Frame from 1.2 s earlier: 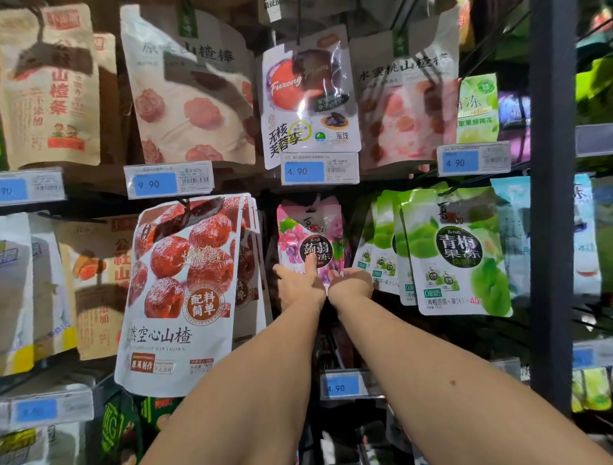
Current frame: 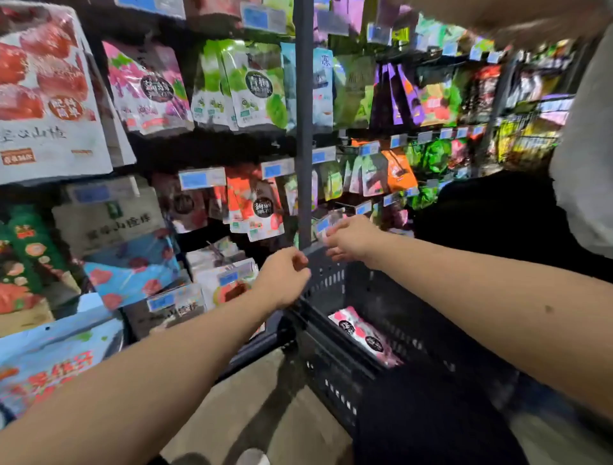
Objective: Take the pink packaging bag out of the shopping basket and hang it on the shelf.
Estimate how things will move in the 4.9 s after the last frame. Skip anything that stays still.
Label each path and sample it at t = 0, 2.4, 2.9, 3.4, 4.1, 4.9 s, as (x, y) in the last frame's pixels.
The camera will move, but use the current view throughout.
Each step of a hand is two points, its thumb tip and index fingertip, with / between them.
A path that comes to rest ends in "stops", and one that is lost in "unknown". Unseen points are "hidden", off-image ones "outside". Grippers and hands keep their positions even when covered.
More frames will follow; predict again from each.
pink grape jelly pouch: hidden hidden hidden (409, 359) (377, 281) (352, 260)
pink peach jelly pouch: hidden hidden hidden hidden (404, 350) (410, 386)
left hand: (306, 272)/(306, 267) (372, 367)/(381, 354) (376, 368)/(380, 357) (389, 351)/(365, 353) (388, 288)/(385, 293) (358, 264)/(359, 260)

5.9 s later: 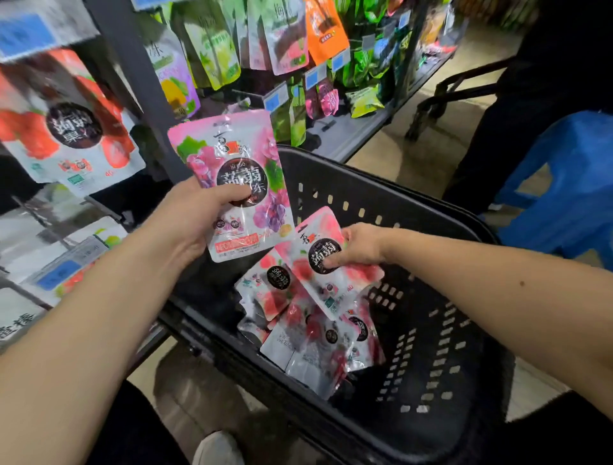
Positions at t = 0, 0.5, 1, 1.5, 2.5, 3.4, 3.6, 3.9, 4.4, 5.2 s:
pink grape jelly pouch: (238, 184) (149, 203) outside outside hidden hidden hidden hidden hidden hidden
pink peach jelly pouch: (328, 261) (283, 227) (137, 210) outside hidden hidden hidden outside outside outside
left hand: (248, 191)/(247, 180) (172, 201)/(164, 193) outside outside unknown
right hand: (320, 263)/(330, 256) (281, 225)/(283, 227) (160, 198)/(170, 199) outside outside outside outside outside outside outside

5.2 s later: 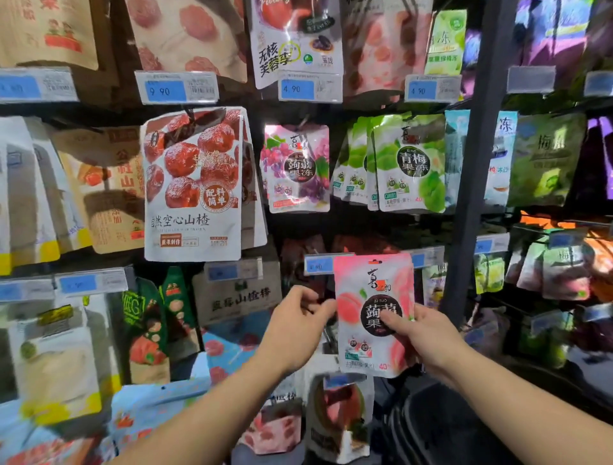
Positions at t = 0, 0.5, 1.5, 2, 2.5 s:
pink peach jelly pouch: (375, 314) (332, 346) (327, 312) (326, 308) (317, 291)
left hand: (338, 308)/(327, 309) (313, 373)/(307, 367) (309, 335)/(304, 331) (307, 327)/(302, 329) (314, 336)/(309, 319)
right hand: (379, 316)/(378, 313) (331, 344)/(340, 346) (328, 313)/(334, 313) (334, 320)/(340, 322) (319, 298)/(332, 306)

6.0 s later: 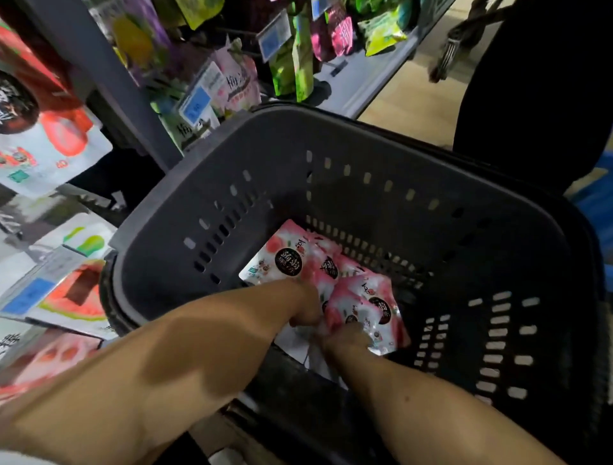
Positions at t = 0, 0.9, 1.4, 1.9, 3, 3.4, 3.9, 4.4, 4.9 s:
pink peach jelly pouch: (330, 362) (363, 314) (343, 241) (323, 242) (332, 209) (265, 227) (175, 197) (157, 195) outside
pink peach jelly pouch: (295, 340) (331, 323) (297, 204) (387, 218) (230, 236) (260, 233) hidden hidden hidden
pink peach jelly pouch: (284, 259) (284, 259) (284, 259) (284, 259) (284, 259) (284, 259) (291, 259) (298, 256) (255, 165)
left hand: (315, 312)/(307, 312) (338, 302)/(328, 313) (323, 226)/(317, 234) (296, 240)/(290, 251) (254, 247)/(269, 248) (262, 226)/(256, 225) (174, 192)/(175, 206) (151, 193)/(158, 204) outside
right hand: (315, 327)/(354, 330) (359, 312)/(361, 306) (335, 260)/(339, 234) (347, 274)/(348, 258) (349, 212)/(337, 207) (287, 208)/(285, 217) (288, 282)/(290, 295) (279, 279)/(287, 279) (247, 228)/(229, 197)

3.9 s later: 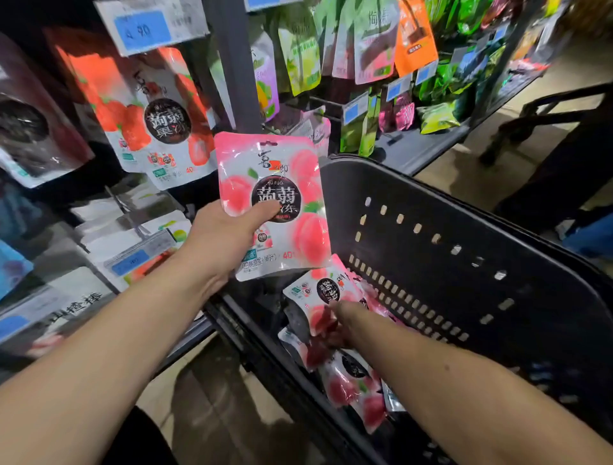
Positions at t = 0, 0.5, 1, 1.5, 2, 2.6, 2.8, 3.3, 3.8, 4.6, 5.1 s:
pink peach jelly pouch: (275, 204) (253, 173) hidden hidden outside outside outside outside outside outside hidden
pink peach jelly pouch: (324, 293) (331, 292) (324, 198) (151, 187) (115, 193) (54, 158) (50, 161) (41, 157) (19, 132) outside outside
left hand: (276, 200)/(272, 211) (262, 196)/(261, 206) (150, 190)/(157, 209) outside outside outside outside outside outside outside outside
right hand: (325, 308)/(324, 320) (316, 304)/(323, 306) (325, 236)/(318, 211) (108, 222)/(106, 196) (105, 219)/(106, 213) (61, 184)/(60, 167) (62, 186)/(63, 171) (52, 170)/(72, 167) (32, 151)/(65, 161) (46, 160)/(36, 155) outside/(2, 247)

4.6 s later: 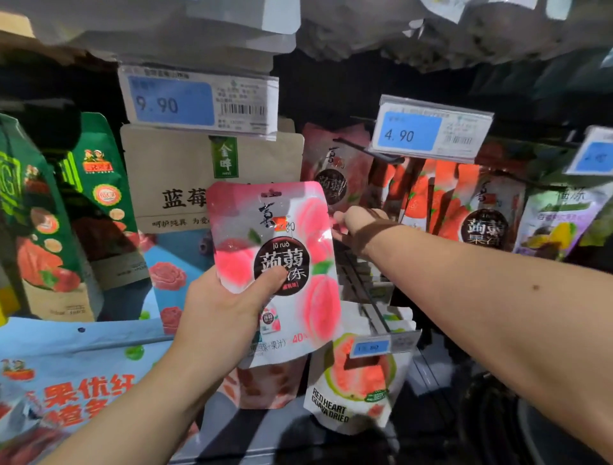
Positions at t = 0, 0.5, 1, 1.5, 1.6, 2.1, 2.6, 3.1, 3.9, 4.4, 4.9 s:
pink peach jelly pouch: (278, 270) hidden hidden hidden hidden hidden (478, 285) (382, 214) (402, 174) (402, 174) hidden
pink peach jelly pouch: hidden hidden (269, 319) (256, 312) (255, 315) (261, 311) (269, 294) (282, 281) (306, 258) (374, 266) (397, 246)
left hand: (278, 265)/(271, 282) (297, 278)/(277, 314) (262, 289)/(263, 327) (245, 285)/(242, 332) (245, 288)/(237, 337) (254, 283)/(252, 326) (260, 266)/(253, 315) (277, 255)/(263, 303) (304, 241)/(296, 284) (360, 271)/(342, 270) (380, 267)/(360, 227)
right hand: (340, 218)/(338, 212) (332, 284)/(345, 294) (441, 280)/(442, 271) (423, 259)/(428, 255) (422, 263)/(426, 259) (417, 243)/(421, 242) (381, 254)/(389, 261) (350, 225)/(362, 230) (372, 240)/(365, 238) (405, 267)/(406, 261) (427, 248)/(425, 246)

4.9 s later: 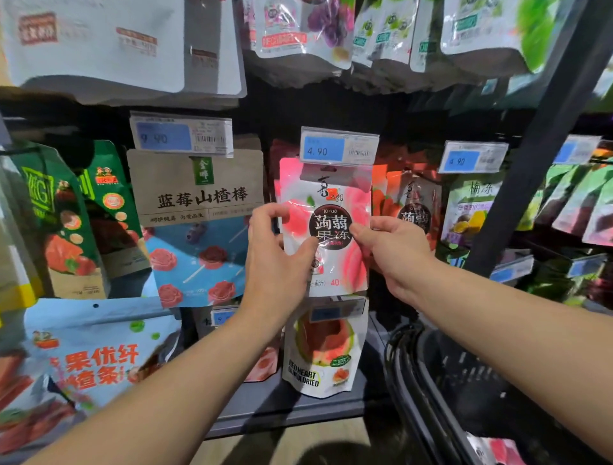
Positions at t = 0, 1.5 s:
left hand: (313, 241)/(294, 214) (324, 251)/(297, 206)

